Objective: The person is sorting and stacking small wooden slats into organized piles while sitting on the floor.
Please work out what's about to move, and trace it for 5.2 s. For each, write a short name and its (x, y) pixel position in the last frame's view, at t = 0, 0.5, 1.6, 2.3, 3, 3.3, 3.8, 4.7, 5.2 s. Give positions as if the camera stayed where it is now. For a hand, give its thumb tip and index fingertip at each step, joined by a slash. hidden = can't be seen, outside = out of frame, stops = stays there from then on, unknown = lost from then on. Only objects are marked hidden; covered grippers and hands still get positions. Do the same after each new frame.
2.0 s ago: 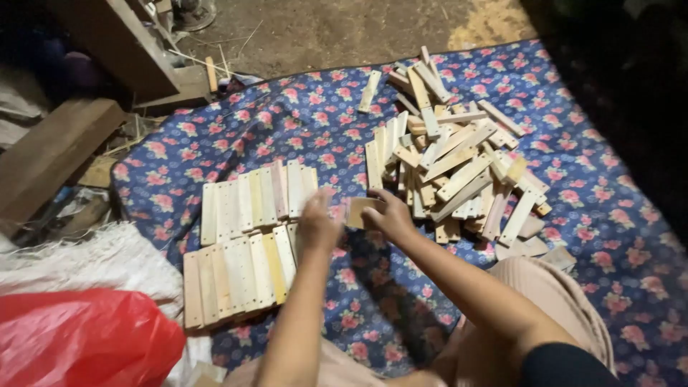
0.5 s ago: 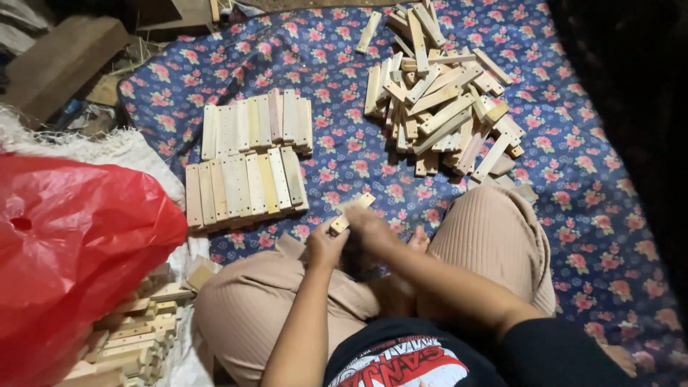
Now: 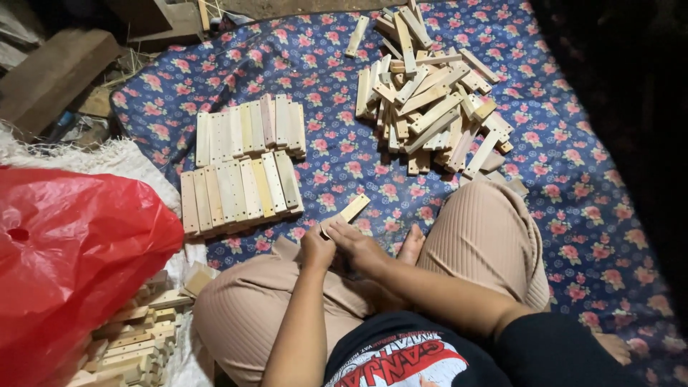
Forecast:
small piece of sandpaper: (332, 225) (346, 214) (349, 209) (364, 193) (335, 221) (356, 201) (338, 217) (367, 186) (360, 194)
left hand: (331, 232)/(328, 227) (340, 233)/(332, 221) (342, 229)/(333, 218) (342, 228)/(333, 216) (334, 231)/(330, 223) (344, 230)/(336, 219) (336, 229)/(334, 225) (341, 218)/(340, 222) (345, 228)/(340, 225)
right hand: (344, 248)/(329, 230) (351, 239)/(339, 219) (360, 234)/(345, 215) (363, 202)/(359, 192) (348, 249)/(336, 225) (360, 217)/(348, 200) (354, 245)/(335, 220) (376, 208)/(364, 189) (348, 192)/(355, 194)

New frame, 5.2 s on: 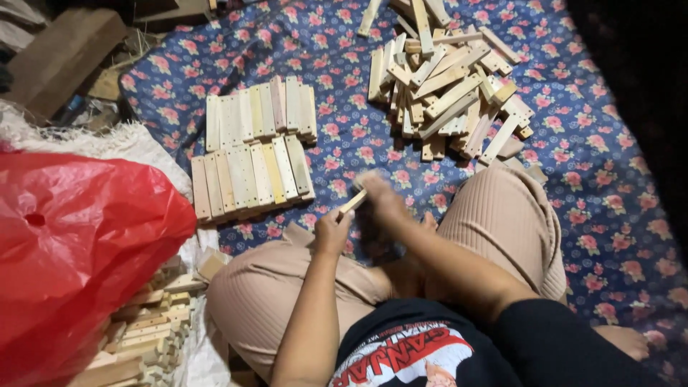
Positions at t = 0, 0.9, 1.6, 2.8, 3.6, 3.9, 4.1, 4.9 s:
small piece of sandpaper: (367, 181) (360, 187) (368, 175) (344, 200) (338, 203) (352, 196) (361, 191) (344, 197)
left hand: (351, 215)/(346, 212) (351, 215)/(347, 211) (350, 213)/(346, 212) (337, 206)/(334, 197) (331, 211)/(327, 202) (331, 206)/(331, 198) stops
right hand: (354, 179)/(361, 181) (369, 205)/(357, 187) (369, 206)/(366, 179) (351, 235)/(342, 199) (344, 232)/(337, 205) (354, 227)/(347, 199) (361, 191)/(353, 195) (351, 219)/(343, 197)

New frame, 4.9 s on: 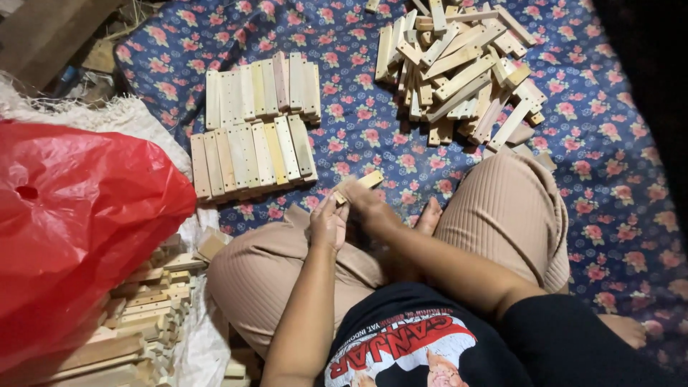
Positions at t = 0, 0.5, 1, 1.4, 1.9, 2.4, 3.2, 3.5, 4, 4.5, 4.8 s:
small piece of sandpaper: (348, 188) (367, 175) (376, 172) (375, 173) (342, 195) (360, 179) (344, 196) (353, 187) (369, 161) (363, 135) hidden
pale yellow wooden slat: (360, 186) (354, 188) (359, 190) (357, 190) (361, 186) (360, 189) (364, 188) (363, 191) (353, 191) (304, 158) (268, 123)
left hand: (332, 195)/(332, 187) (332, 194)/(332, 188) (338, 197)/(338, 190) (338, 198)/(335, 193) (343, 214)/(350, 212) (355, 204)/(349, 198) (348, 211)/(349, 209) (355, 207)/(352, 201) (352, 202)/(345, 202) (287, 172)/(277, 187) (263, 136)/(255, 142)
right hand: (355, 210)/(347, 188) (374, 196)/(364, 177) (373, 197)/(375, 170) (369, 195)/(373, 169) (359, 213)/(340, 196) (366, 203)/(358, 182) (357, 219)/(349, 196) (359, 220)/(354, 189) (375, 179)/(369, 163) (340, 127)/(353, 134) (266, 127)/(274, 118)

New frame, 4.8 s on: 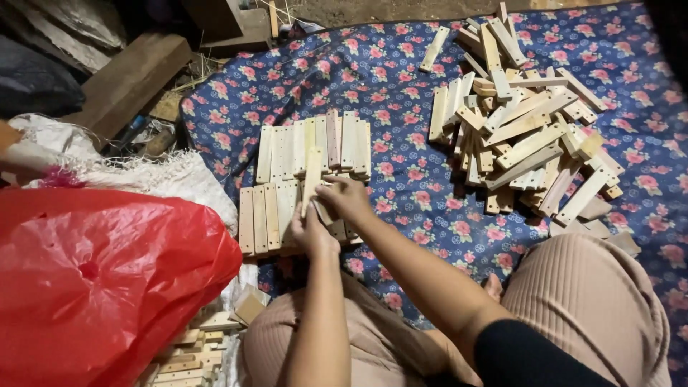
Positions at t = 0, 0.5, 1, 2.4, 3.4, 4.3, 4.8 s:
small piece of sandpaper: hidden hidden hidden hidden (391, 274) (417, 250) (410, 250)
pale yellow wooden slat: (312, 181) (286, 147) (289, 143) (272, 148) stops
whitish wooden slat: hidden hidden hidden (426, 226) (406, 260) (402, 262) (407, 255)
tan wooden slat: hidden hidden hidden (509, 217) (566, 336) stops
left hand: (308, 202)/(298, 204) (285, 179)/(279, 169) (290, 178)/(279, 165) (426, 237)/(415, 220) (388, 283)/(385, 280) (401, 283)/(389, 267) (399, 281)/(389, 266)
right hand: (311, 193)/(320, 181) (285, 155)/(295, 150) (288, 158)/(290, 153) (485, 202)/(471, 188) (398, 293)/(383, 278) (418, 267)/(407, 254) (410, 264)/(406, 253)

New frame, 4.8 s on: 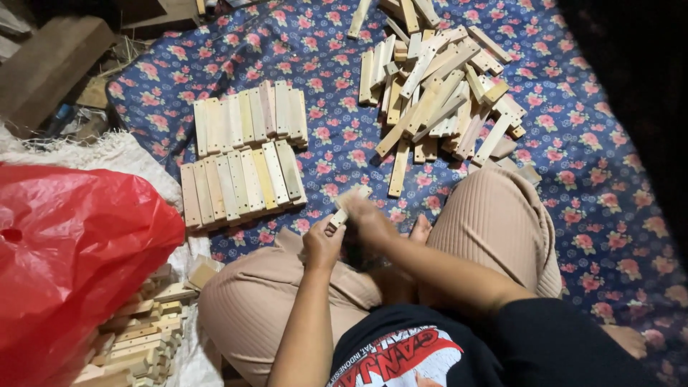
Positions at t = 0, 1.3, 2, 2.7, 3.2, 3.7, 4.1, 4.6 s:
small piece of sandpaper: (349, 200) (346, 200) (365, 186) (335, 216) (345, 198) (334, 215) stops
right hand: (349, 211)/(347, 205) (354, 214)/(347, 202) (372, 198)/(362, 184) (341, 241)/(335, 217) (349, 229)/(341, 201) (344, 235)/(329, 219) (343, 231)/(333, 212) (341, 237)/(336, 215)

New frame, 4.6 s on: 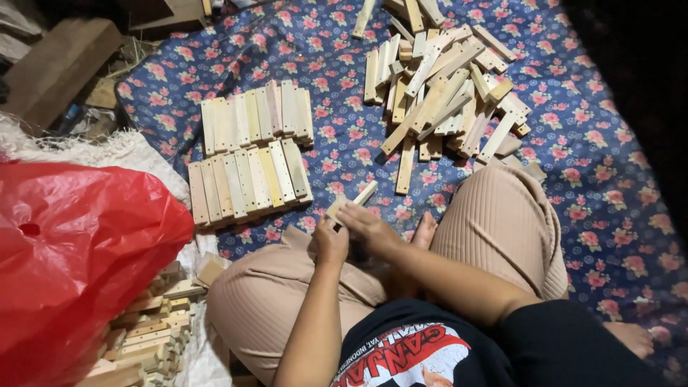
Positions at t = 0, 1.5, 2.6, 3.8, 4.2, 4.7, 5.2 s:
small piece of sandpaper: (339, 209) (371, 183) (337, 218) (361, 195) (359, 195) (372, 188) (367, 189)
left hand: (343, 226)/(340, 220) (353, 225)/(346, 217) (339, 230)/(338, 225) (339, 219)/(334, 208) (333, 220)/(330, 208) (335, 218)/(333, 206) (336, 217)/(335, 204)
right hand: (345, 235)/(340, 213) (374, 207)/(369, 187) (349, 243)/(337, 222) (372, 217)/(357, 199) (375, 218)/(358, 200) (379, 207)/(369, 189) (366, 196)/(363, 194)

